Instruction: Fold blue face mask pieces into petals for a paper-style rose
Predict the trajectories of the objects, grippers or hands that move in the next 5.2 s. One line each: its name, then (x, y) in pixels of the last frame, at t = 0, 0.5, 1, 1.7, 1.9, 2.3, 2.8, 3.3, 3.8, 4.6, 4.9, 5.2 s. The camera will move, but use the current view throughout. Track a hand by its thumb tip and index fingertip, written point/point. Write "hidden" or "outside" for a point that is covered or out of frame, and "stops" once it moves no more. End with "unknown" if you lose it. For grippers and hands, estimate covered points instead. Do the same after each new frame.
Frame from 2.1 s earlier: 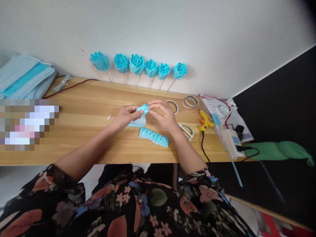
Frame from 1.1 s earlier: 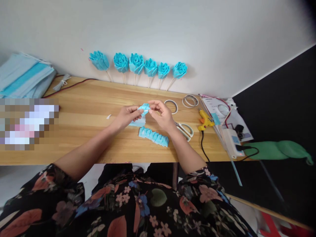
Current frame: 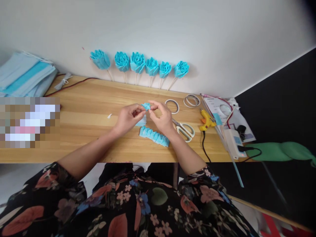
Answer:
white tape backing scrap: hidden hidden hidden (116, 97) (101, 122) stops
left hand: (145, 112)/(144, 113) (143, 112)/(144, 113) (142, 114)/(143, 114) (114, 99)/(113, 100) (104, 112)/(103, 116) (133, 106)/(134, 106) (145, 107)/(140, 110) (140, 103)/(139, 108) (144, 111)/(145, 111) (142, 111)/(143, 113) (140, 109)/(141, 111) (139, 106)/(138, 110)
right hand: (151, 110)/(147, 102) (149, 111)/(143, 105) (148, 112)/(142, 106) (154, 105)/(154, 98) (150, 107)/(149, 101) (149, 109)/(146, 104) (149, 108)/(148, 112) (147, 110)/(150, 115) (147, 111)/(150, 116) (146, 112)/(150, 116) (147, 111)/(150, 115) (149, 109)/(152, 114)

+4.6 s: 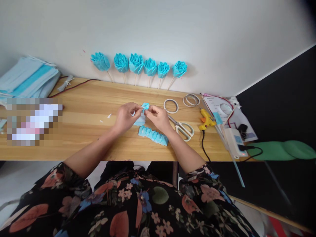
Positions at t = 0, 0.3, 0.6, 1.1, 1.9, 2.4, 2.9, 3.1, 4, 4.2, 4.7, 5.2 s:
left hand: (140, 110)/(142, 112) (139, 108)/(139, 111) (138, 106)/(137, 110) (141, 109)/(142, 111) (136, 103)/(136, 109) (142, 106)/(141, 113) (144, 109)/(140, 113) stops
right hand: (145, 111)/(148, 116) (146, 110)/(149, 115) (147, 109)/(150, 114) (145, 110)/(148, 115) (146, 110)/(149, 114) (145, 111)/(148, 114) (145, 112)/(148, 115) (145, 112)/(148, 115) (145, 113)/(147, 116) (146, 111)/(146, 113) (147, 109)/(147, 104) (152, 105)/(150, 103)

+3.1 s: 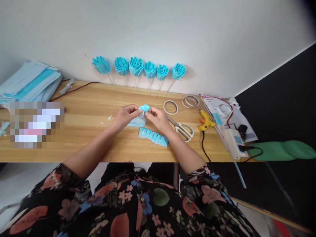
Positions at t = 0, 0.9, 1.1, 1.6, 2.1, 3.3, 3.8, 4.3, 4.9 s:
right hand: (144, 113)/(148, 117) (145, 114)/(147, 117) (146, 112)/(146, 114) (147, 110)/(146, 106) (151, 107)/(150, 104) (144, 114)/(149, 117) stops

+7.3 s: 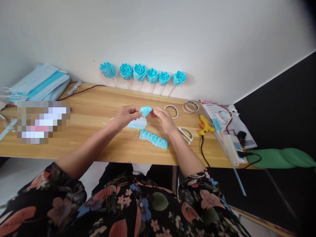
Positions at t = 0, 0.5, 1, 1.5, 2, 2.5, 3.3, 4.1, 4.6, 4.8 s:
folded blue mask petal: (146, 111) (160, 104) (157, 107) (146, 116) (145, 116) (145, 115) (146, 113) (147, 114) (148, 115) (146, 113)
left hand: (143, 115)/(139, 117) (145, 105)/(141, 108) (144, 106)/(142, 107) (142, 111)/(140, 109) (143, 113)/(144, 109) (145, 110)/(145, 108) (143, 111)/(145, 105) (144, 117)/(146, 104) (144, 117)/(140, 119) (143, 114)/(139, 117)
right hand: (152, 110)/(148, 113) (166, 101)/(164, 103) (161, 104)/(162, 107) (148, 113)/(149, 115) (149, 112)/(150, 114) (148, 113)/(150, 115) (151, 110)/(152, 113) (147, 116)/(146, 106) (148, 115)/(150, 102) (153, 109)/(151, 101)

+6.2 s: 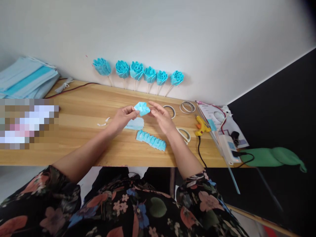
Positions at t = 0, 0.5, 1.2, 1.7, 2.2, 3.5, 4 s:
folded blue mask petal: (142, 109) (143, 109) (142, 110) (144, 114) (144, 115) (143, 112) (132, 107)
left hand: (140, 112)/(135, 118) (142, 113)/(136, 118) (142, 116)/(140, 117) (143, 118)/(138, 121) (144, 120)/(138, 122) (141, 113)/(137, 116) (124, 97)/(125, 101)
right hand: (151, 110)/(148, 102) (148, 114)/(147, 102) (150, 111)/(145, 104) (150, 112)/(147, 103) (144, 117)/(143, 104) (149, 112)/(147, 103) (142, 105)/(139, 100)

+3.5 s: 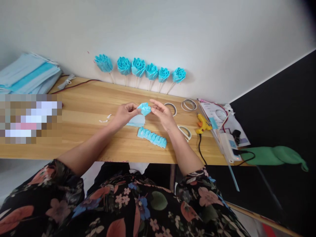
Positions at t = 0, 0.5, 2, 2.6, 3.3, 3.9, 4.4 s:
folded blue mask petal: (144, 109) (133, 105) (133, 105) (133, 105) (133, 105) (134, 105) (134, 97)
yellow hot glue gun: (203, 124) (203, 124) (203, 124) (203, 124) (203, 124) (201, 121) (244, 117)
left hand: (143, 110)/(139, 113) (125, 93)/(127, 98) (121, 96)/(124, 100) (124, 102)/(126, 103) (124, 102)/(124, 105) (129, 104)/(126, 106) (131, 98)/(128, 98)
right hand: (151, 109)/(149, 100) (143, 103)/(141, 97) (163, 134)/(160, 130) (181, 131)/(178, 128) (188, 133)/(184, 129) (199, 126)/(206, 123) (231, 128)/(228, 122)

